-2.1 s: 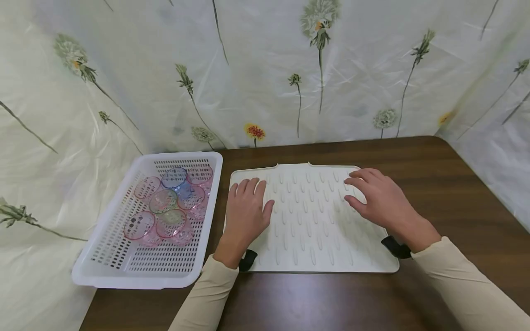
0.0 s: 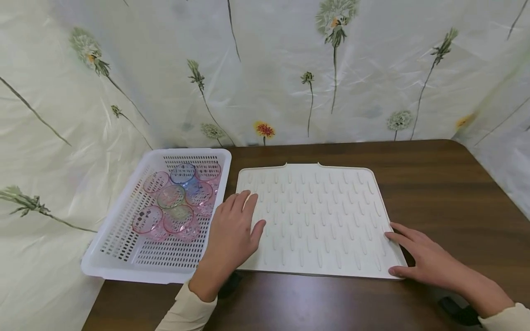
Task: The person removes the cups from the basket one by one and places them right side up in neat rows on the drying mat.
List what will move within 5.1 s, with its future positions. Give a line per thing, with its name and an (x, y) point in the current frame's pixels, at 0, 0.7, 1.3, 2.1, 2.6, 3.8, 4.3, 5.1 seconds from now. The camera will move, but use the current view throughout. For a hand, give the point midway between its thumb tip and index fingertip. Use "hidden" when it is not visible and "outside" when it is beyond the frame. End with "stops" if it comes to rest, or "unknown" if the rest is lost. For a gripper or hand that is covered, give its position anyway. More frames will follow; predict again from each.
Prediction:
pink transparent cup: (152, 223) (152, 223) (152, 223) (153, 221) (153, 222) (134, 197) (144, 188) (176, 175)
left hand: (269, 207) (203, 193) (169, 198) (171, 215) (169, 220) (155, 193) (162, 184) (196, 173)

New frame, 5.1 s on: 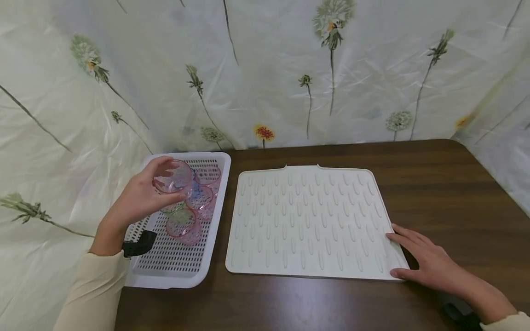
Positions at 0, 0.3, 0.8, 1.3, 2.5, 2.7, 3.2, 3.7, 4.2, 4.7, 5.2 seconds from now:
pink transparent cup: (176, 179) (195, 170) (221, 160) (255, 155) (304, 160) (308, 161) (319, 164) (341, 172) (351, 176) stops
left hand: (195, 177) (213, 168) (239, 158) (269, 154) (315, 159) (319, 159) (329, 163) (350, 170) (359, 173) stops

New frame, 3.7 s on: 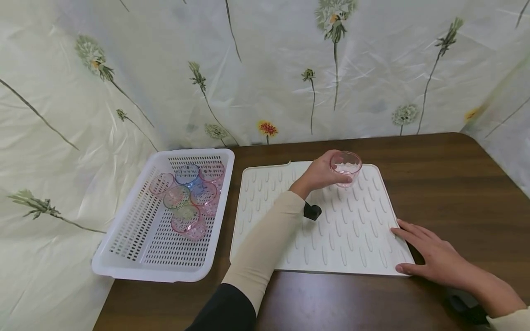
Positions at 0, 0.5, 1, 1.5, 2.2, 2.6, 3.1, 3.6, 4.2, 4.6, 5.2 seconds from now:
pink transparent cup: (345, 168) (355, 172) stops
left hand: (354, 166) (363, 169) (365, 171) (365, 170) (348, 154) (330, 142) (298, 132) (260, 149) (228, 179) (209, 195) (204, 208)

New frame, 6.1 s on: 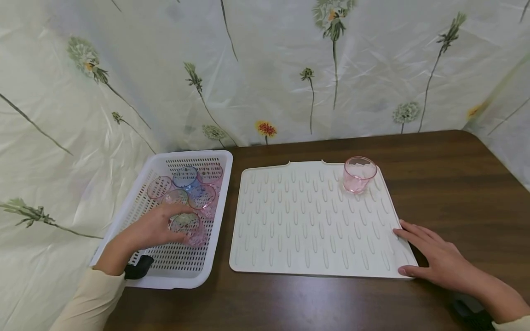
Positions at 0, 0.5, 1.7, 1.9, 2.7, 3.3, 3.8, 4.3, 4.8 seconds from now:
pink transparent cup: (188, 229) (188, 229) (186, 227) (185, 217) (184, 204) (197, 193) (224, 176) (251, 166) (278, 161)
left hand: (206, 223) (203, 226) (204, 225) (201, 215) (202, 201) (214, 191) (240, 174) (264, 164) (291, 158)

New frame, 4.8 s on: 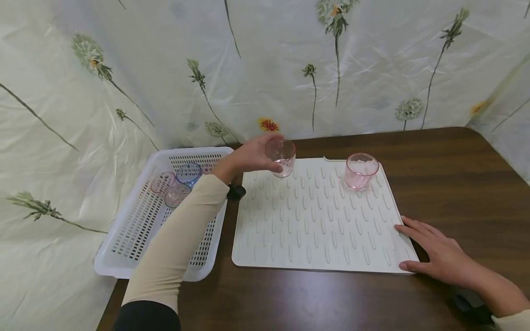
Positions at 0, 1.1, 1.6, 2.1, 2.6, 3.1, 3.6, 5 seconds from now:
pink transparent cup: (281, 157) (310, 160) (323, 168) (328, 174) stops
left hand: (293, 155) (321, 158) (333, 165) (340, 169) (340, 169) (340, 169) (340, 169) (290, 161)

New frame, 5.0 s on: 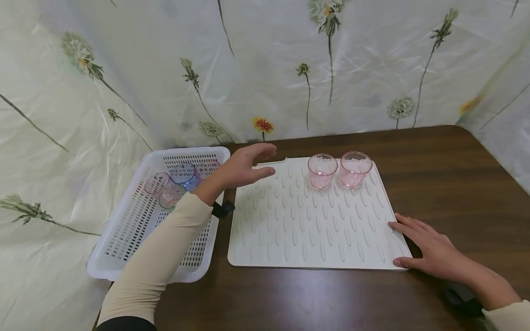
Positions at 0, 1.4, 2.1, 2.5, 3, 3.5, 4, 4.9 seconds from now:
green transparent cup: (171, 198) (171, 198) (171, 198) (171, 198) (176, 203) (177, 206) stops
left hand: (284, 160) (200, 186) (188, 189) (186, 192) (189, 196) (190, 199) (192, 201) (193, 205)

